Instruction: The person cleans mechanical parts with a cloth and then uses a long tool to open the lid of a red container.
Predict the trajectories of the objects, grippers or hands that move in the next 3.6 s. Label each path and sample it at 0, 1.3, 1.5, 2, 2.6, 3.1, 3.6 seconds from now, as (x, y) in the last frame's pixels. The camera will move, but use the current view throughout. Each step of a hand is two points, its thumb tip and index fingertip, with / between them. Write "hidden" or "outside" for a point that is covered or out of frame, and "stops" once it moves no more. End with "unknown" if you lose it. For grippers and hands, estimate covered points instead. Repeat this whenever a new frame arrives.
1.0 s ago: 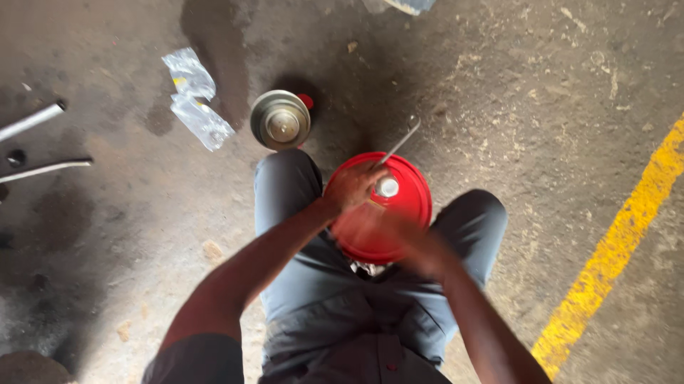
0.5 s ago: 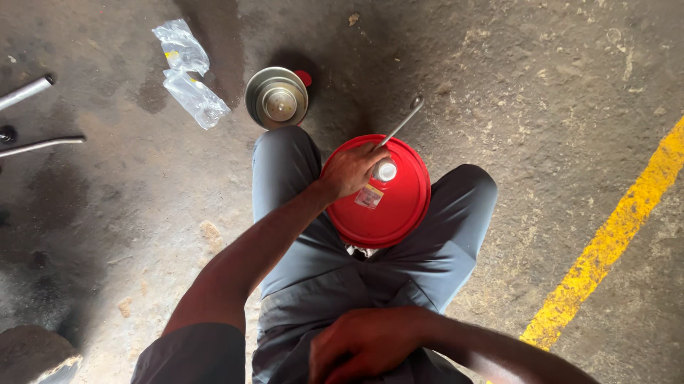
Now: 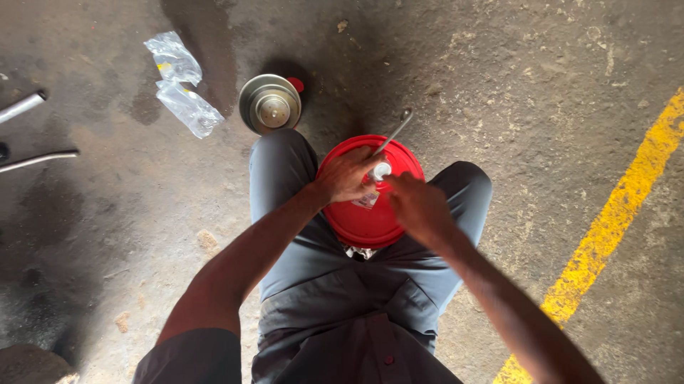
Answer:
red lidded bucket: (371, 192) (371, 192) (371, 192) (371, 192) (363, 191) (360, 185) (337, 198)
long metal wrench: (377, 153) (388, 137) (391, 150) (383, 153) (248, 92) (253, 138) (207, 216)
round metal bowl: (270, 106) (270, 106) (270, 106) (270, 106) (270, 106) (272, 108) (235, 175)
small white spout seal: (382, 171) (462, 135) (473, 130) (447, 115) (421, 101) stops
left hand: (373, 178)/(383, 157) (390, 177)/(390, 158) (396, 179)/(390, 162) (380, 166)/(388, 161) (262, 98)/(257, 95) (257, 124)/(251, 131) (218, 199)/(213, 183)
right hand: (384, 201)/(379, 188) (445, 181)/(453, 177) (463, 149)/(472, 138) (462, 113)/(468, 124) (381, 129)/(385, 130) (376, 133)/(376, 146) (367, 150)/(369, 162)

